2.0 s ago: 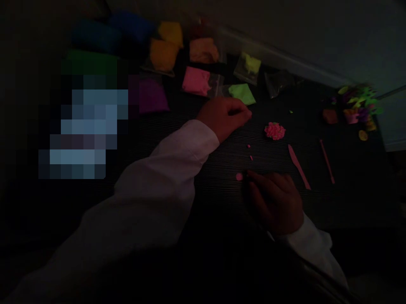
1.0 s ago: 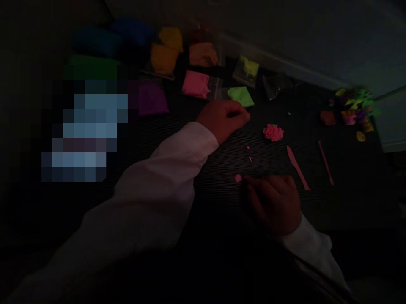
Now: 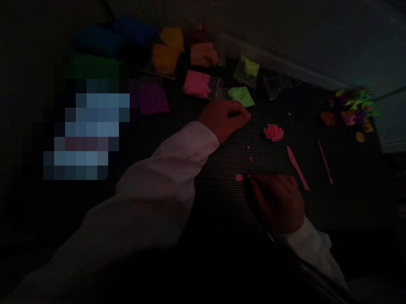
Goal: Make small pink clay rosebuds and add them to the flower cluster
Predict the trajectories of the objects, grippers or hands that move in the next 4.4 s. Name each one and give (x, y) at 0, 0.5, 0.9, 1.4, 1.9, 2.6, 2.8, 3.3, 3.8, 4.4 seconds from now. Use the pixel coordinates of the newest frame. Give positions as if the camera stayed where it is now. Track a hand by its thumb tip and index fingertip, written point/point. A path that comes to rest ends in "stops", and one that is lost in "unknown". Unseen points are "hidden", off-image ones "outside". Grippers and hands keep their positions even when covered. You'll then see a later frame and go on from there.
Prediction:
small pink clay petal piece: (249, 177) (249, 176) (248, 176) (247, 176) (249, 177) (247, 176) (247, 175) (248, 176) (272, 158) (270, 124)
small pink clay lump: (249, 116) (249, 116) (248, 117) (247, 118) (249, 118) (248, 119) (249, 119) (249, 119) (253, 119) (266, 125)
left hand: (250, 116)/(249, 122) (250, 116)/(249, 122) (250, 117)/(249, 122) (250, 117)/(249, 122) (250, 117)/(249, 122) (251, 117)/(249, 122) (250, 118)/(249, 122) (250, 117)/(249, 122) (256, 121)/(253, 122) (266, 129)/(268, 119)
right hand: (254, 186)/(252, 178) (254, 197)/(250, 177) (252, 196)/(248, 178) (251, 196)/(247, 178) (252, 194)/(248, 177) (250, 195)/(246, 177) (250, 195)/(245, 177) (253, 197)/(248, 177) (274, 161)/(273, 157) (274, 130)/(268, 125)

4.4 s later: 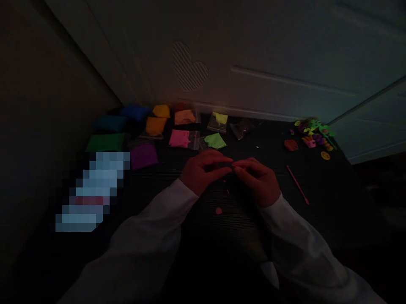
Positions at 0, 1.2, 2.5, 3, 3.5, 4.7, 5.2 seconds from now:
left hand: (230, 170)/(232, 161) (229, 169)/(232, 159) (229, 171)/(233, 171) (225, 165)/(227, 175) (226, 166)/(226, 176) (231, 173)/(234, 175) (230, 171)/(234, 169)

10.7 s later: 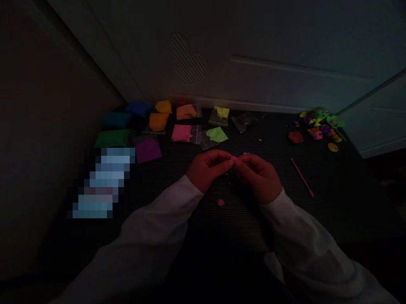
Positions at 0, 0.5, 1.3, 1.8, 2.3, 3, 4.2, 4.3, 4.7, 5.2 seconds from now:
small pink clay petal piece: (235, 160) (239, 160) (239, 161) (235, 162) (236, 161) (235, 161) (235, 160) (235, 160) (236, 161) (234, 204)
left hand: (233, 163)/(233, 159) (235, 164)/(234, 162) (236, 166)/(234, 165) (235, 166)/(233, 165) (235, 166)/(234, 165) (236, 166)/(235, 165) (236, 164)/(233, 163) (236, 163)/(233, 162) (235, 163)/(233, 162) (211, 215)/(215, 211)
right hand: (235, 163)/(234, 165) (240, 165)/(238, 161) (240, 162)/(238, 159) (237, 165)/(235, 165) (237, 163)/(238, 163) (236, 162)/(237, 163) (237, 164)/(236, 164) (237, 163)/(237, 164) (239, 162)/(239, 163) (239, 208)/(239, 207)

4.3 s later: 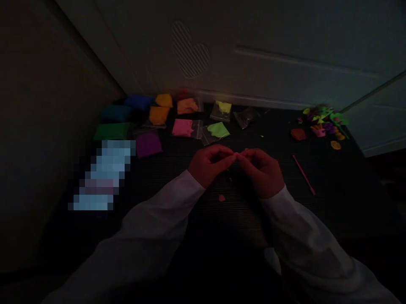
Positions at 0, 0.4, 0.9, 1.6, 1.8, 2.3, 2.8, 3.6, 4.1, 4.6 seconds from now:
small pink clay petal piece: (237, 155) (238, 157) (234, 199) (227, 198) (228, 198) (230, 200) (239, 204) (245, 194) stops
left hand: (238, 158)/(235, 157) (237, 158)/(235, 157) (211, 210)/(215, 206) (215, 214)/(219, 212) (216, 215)/(219, 212) (217, 211)/(220, 200) (226, 211)/(226, 206) (222, 210)/(226, 208) stops
right hand: (239, 158)/(238, 159) (241, 157)/(241, 158) (240, 204)/(240, 202) (231, 200)/(232, 199) (232, 199)/(232, 198) (234, 201)/(233, 202) (244, 208)/(243, 206) (251, 217)/(249, 208) (247, 224)/(248, 215) (244, 222)/(247, 214)

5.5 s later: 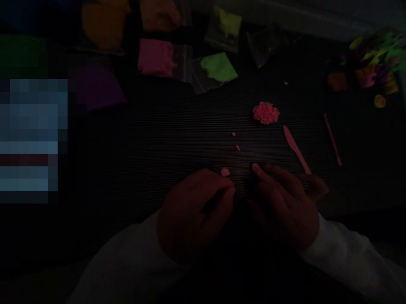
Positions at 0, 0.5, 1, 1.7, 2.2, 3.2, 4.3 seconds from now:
small pink clay petal piece: (254, 166) (270, 166) (241, 181) (243, 181) (238, 180) (248, 190) (244, 189)
left hand: (229, 192)/(235, 190) (230, 192)/(236, 184) (236, 190)/(234, 172) (237, 191)/(228, 185) (237, 192)/(234, 187) (239, 197)/(243, 191) (237, 196)/(242, 191)
right hand: (254, 198)/(257, 189) (275, 197)/(285, 183) (275, 204)/(271, 190) (271, 220)/(271, 196) (247, 227)/(249, 205) (252, 195)/(247, 193) (254, 188)/(245, 191)

